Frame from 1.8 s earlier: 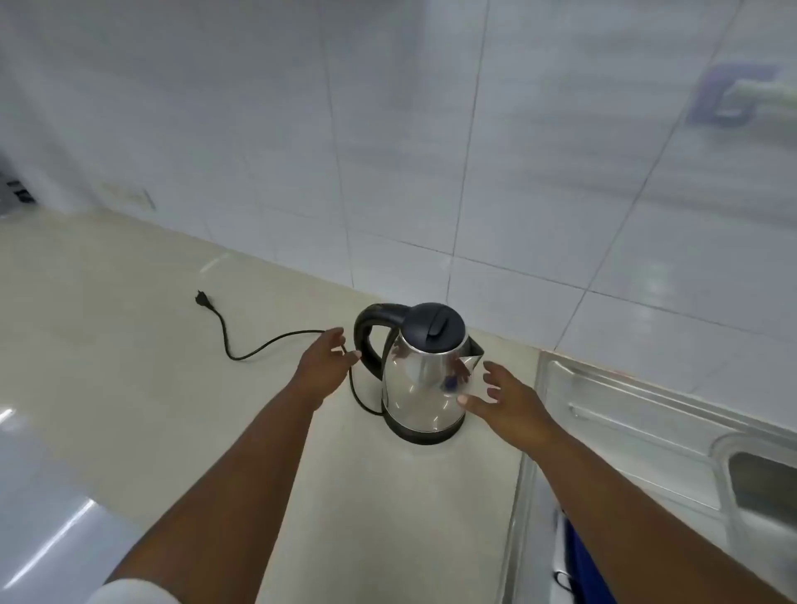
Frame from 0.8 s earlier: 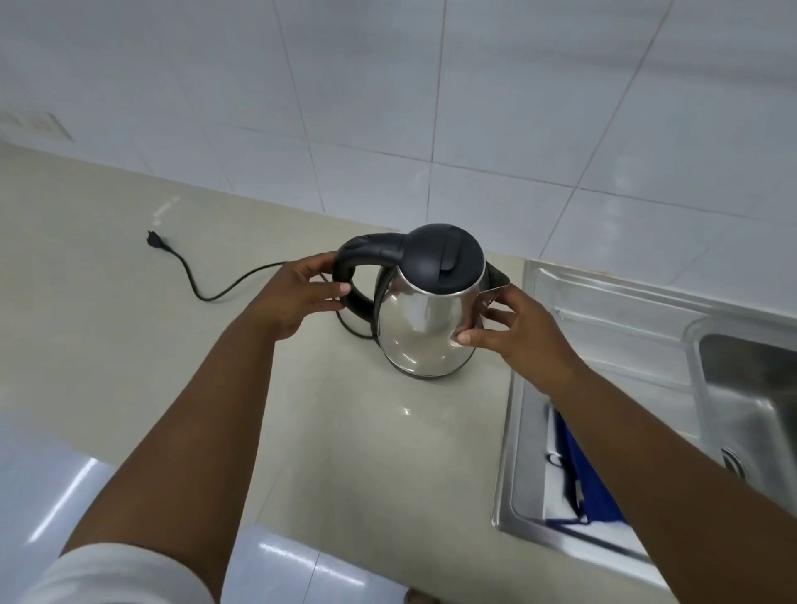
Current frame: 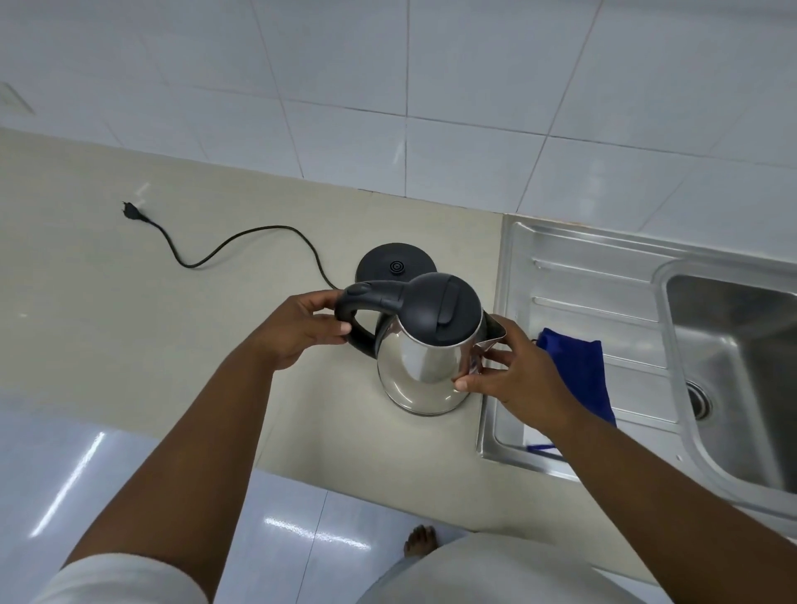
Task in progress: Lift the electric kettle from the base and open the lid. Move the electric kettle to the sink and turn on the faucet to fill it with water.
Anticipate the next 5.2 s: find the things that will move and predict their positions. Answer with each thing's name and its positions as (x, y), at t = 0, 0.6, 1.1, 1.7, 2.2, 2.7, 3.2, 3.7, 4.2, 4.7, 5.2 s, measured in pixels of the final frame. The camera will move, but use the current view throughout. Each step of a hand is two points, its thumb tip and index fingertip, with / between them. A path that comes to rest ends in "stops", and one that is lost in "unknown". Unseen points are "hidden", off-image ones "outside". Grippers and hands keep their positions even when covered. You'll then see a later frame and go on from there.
stainless steel electric kettle with black lid and handle: (427, 345) (428, 346) (431, 355) (428, 351) (427, 349) (428, 346) (460, 335) (638, 330) outside outside outside
left hand: (347, 331)/(356, 303) (341, 255)/(351, 238) (460, 290)/(452, 265) (388, 235)/(412, 233) (334, 282)/(354, 272) (354, 335)/(363, 314) (381, 328)/(387, 301) (532, 324)/(544, 297) (725, 344)/(728, 323) (791, 366)/(772, 356) (760, 354)/(750, 345)
right hand: (456, 384)/(476, 325) (453, 383)/(472, 318) (456, 383)/(473, 323) (456, 383)/(469, 323) (456, 382)/(469, 329) (453, 392)/(473, 326) (495, 380)/(506, 326) (686, 383)/(705, 305) outside outside outside

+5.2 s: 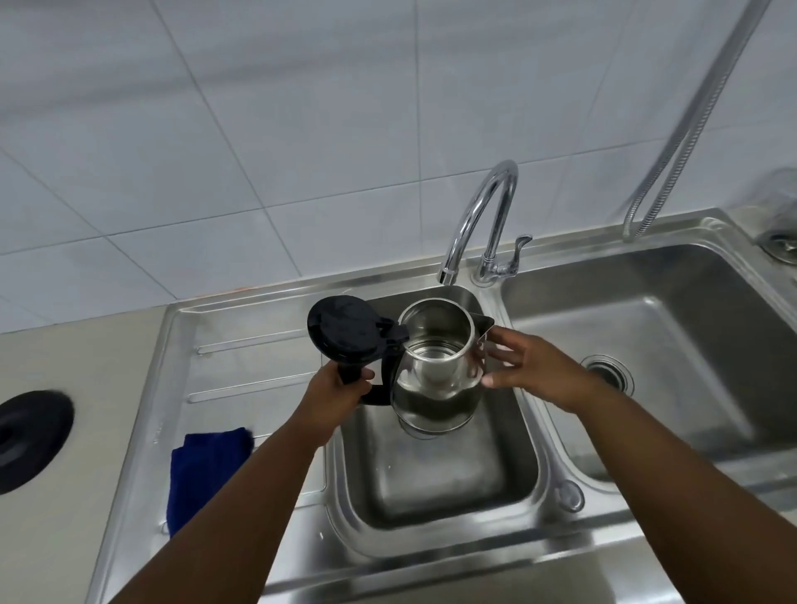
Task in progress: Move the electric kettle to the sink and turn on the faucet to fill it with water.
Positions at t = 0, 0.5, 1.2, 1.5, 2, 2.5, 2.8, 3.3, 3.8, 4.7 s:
stainless steel electric kettle with black lid and handle: (436, 366) (436, 336) (429, 331) (427, 331) (427, 330) (428, 327) (427, 333) stops
left hand: (368, 387)/(369, 375) (369, 354)/(372, 343) (366, 348)/(370, 338) (363, 349)/(368, 340) (362, 346)/(365, 338) (365, 345)/(368, 337) (364, 348)/(368, 340) (365, 353)/(368, 343) (367, 352)/(369, 342) (372, 348)/(373, 341)
right hand: (488, 391)/(476, 334) (508, 251)/(521, 230) (521, 268)/(516, 251) (519, 273)/(516, 252) (474, 337)/(471, 293) (469, 338)/(462, 304) (471, 345)/(462, 310) stops

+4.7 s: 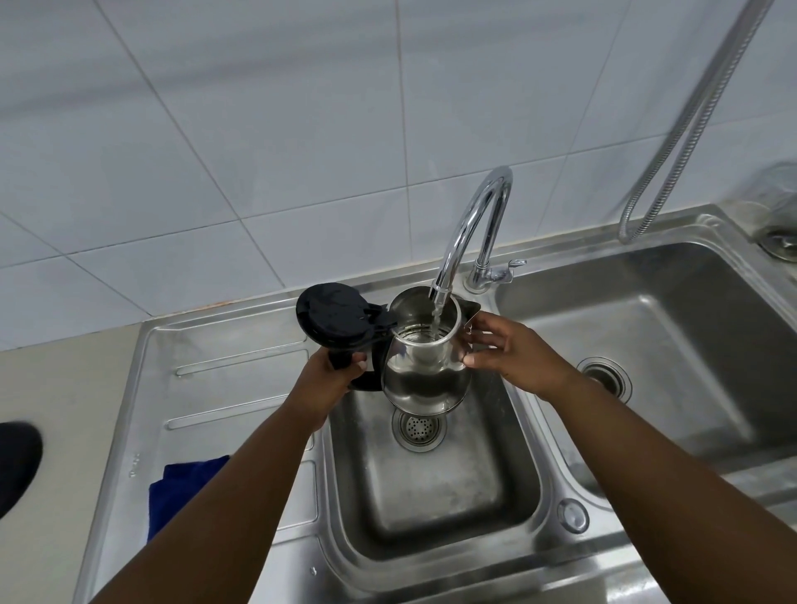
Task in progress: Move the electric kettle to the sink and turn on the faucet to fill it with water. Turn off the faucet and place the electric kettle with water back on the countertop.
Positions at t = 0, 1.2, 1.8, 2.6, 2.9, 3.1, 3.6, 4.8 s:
stainless steel electric kettle with black lid and handle: (425, 352) (427, 353) (428, 354) (431, 353) (428, 351) (428, 354) (427, 354) (330, 435)
left hand: (362, 366)/(363, 357) (369, 358)/(371, 355) (371, 361)/(375, 354) (373, 362)/(377, 349) (372, 361)/(376, 347) (372, 362)/(375, 347) (370, 364)/(372, 350) (252, 439)/(251, 420)
right hand: (468, 364)/(460, 326) (473, 366)/(463, 329) (476, 369)/(466, 331) (511, 308)/(520, 265) (502, 328)/(518, 272) (501, 328)/(520, 266) (502, 301)/(521, 245) (391, 449)/(378, 406)

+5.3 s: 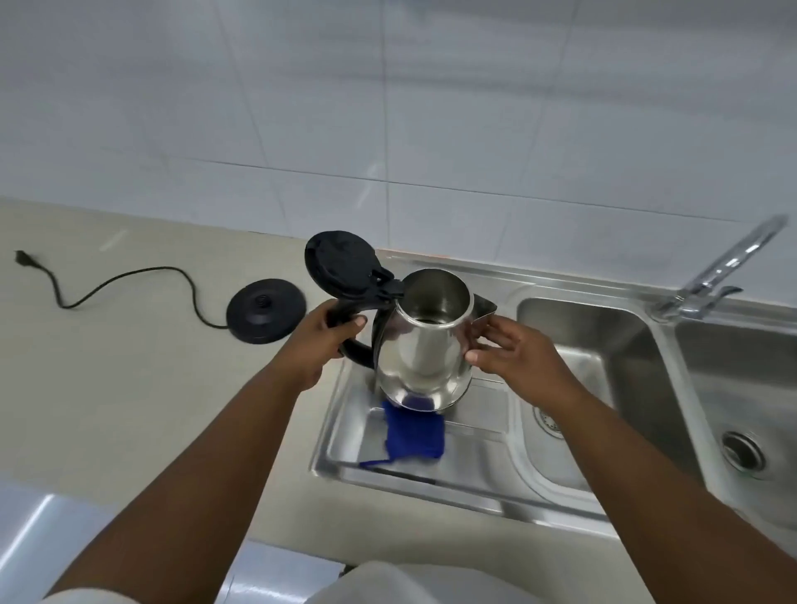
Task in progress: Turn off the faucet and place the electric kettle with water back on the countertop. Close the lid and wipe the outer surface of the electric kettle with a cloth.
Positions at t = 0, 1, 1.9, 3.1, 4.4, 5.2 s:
stainless steel electric kettle with black lid and handle: (423, 341) (263, 361) (247, 363) (255, 368) (262, 367) (251, 370)
blue cloth: (413, 432) (413, 432) (413, 432) (413, 432) (382, 373) (291, 353)
left hand: (363, 320)/(362, 307) (209, 343)/(220, 328) (109, 277)/(168, 273) (261, 309)/(285, 295) (270, 310)/(282, 298) (256, 320)/(283, 308)
right hand: (473, 365)/(473, 338) (289, 379)/(302, 339) (289, 381)/(300, 349) (292, 380)/(307, 347) (401, 384)/(405, 358) (320, 390)/(316, 330)

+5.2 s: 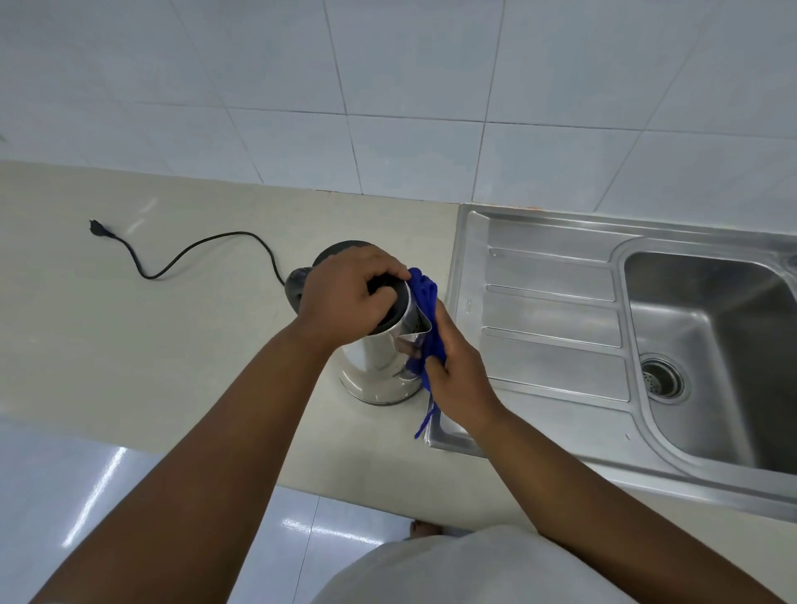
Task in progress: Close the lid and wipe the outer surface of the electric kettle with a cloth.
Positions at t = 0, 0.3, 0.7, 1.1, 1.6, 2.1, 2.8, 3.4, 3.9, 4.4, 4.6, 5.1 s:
blue cloth: (425, 324) (421, 318) (424, 327) (425, 332) (422, 325) (419, 308) (419, 323) (423, 324) (418, 358) stops
left hand: (383, 288)/(406, 274) (385, 289)/(408, 277) (414, 284)/(408, 286) (409, 287)/(392, 281) (399, 295)/(399, 271) (403, 290)/(398, 249) (390, 301)/(374, 262) (392, 297)/(377, 261) (385, 286)/(375, 274) (386, 309)/(382, 273) (389, 305)/(381, 274) (386, 269)/(382, 271)
right hand: (440, 361)/(435, 296) (428, 369)/(428, 296) (382, 390)/(424, 295) (373, 386)/(428, 296) (372, 382)/(423, 293) (395, 364)/(404, 272) (400, 332)/(409, 289) (410, 268)/(378, 284) (416, 331)/(419, 317) (433, 326)/(410, 318) (431, 321)/(402, 309) (440, 313)/(404, 313)

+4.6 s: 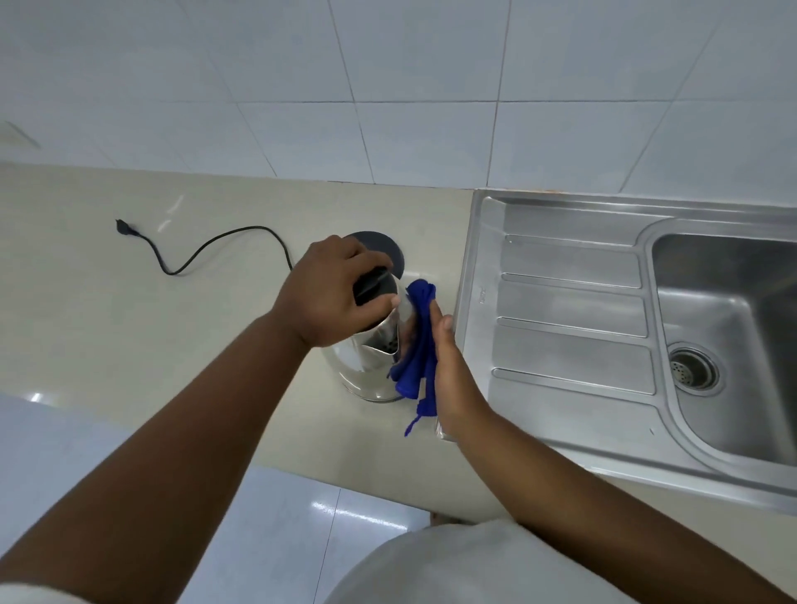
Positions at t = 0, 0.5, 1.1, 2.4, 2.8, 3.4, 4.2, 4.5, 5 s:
stainless steel electric kettle with black lid and handle: (372, 338) (380, 339) (374, 333) (396, 324) (393, 304) (383, 306) (374, 325) (377, 331) (379, 332)
blue cloth: (418, 347) (426, 346) (417, 349) (433, 337) (416, 329) (399, 322) (427, 340) (430, 326) (446, 347)
left hand: (394, 298)/(387, 266) (391, 261)/(388, 263) (394, 319)/(384, 251) (423, 274)/(396, 242) (427, 266)/(399, 239) (404, 278)/(398, 239) (402, 311)/(410, 276) (403, 317)/(418, 277) (402, 309)/(415, 273)
right hand: (437, 314)/(409, 301) (447, 305)/(411, 305) (422, 340)/(433, 310) (407, 356)/(450, 320) (368, 375)/(406, 319) (371, 367)/(405, 310) (439, 308)/(422, 299) (438, 307)/(431, 289) (462, 364)/(460, 308)

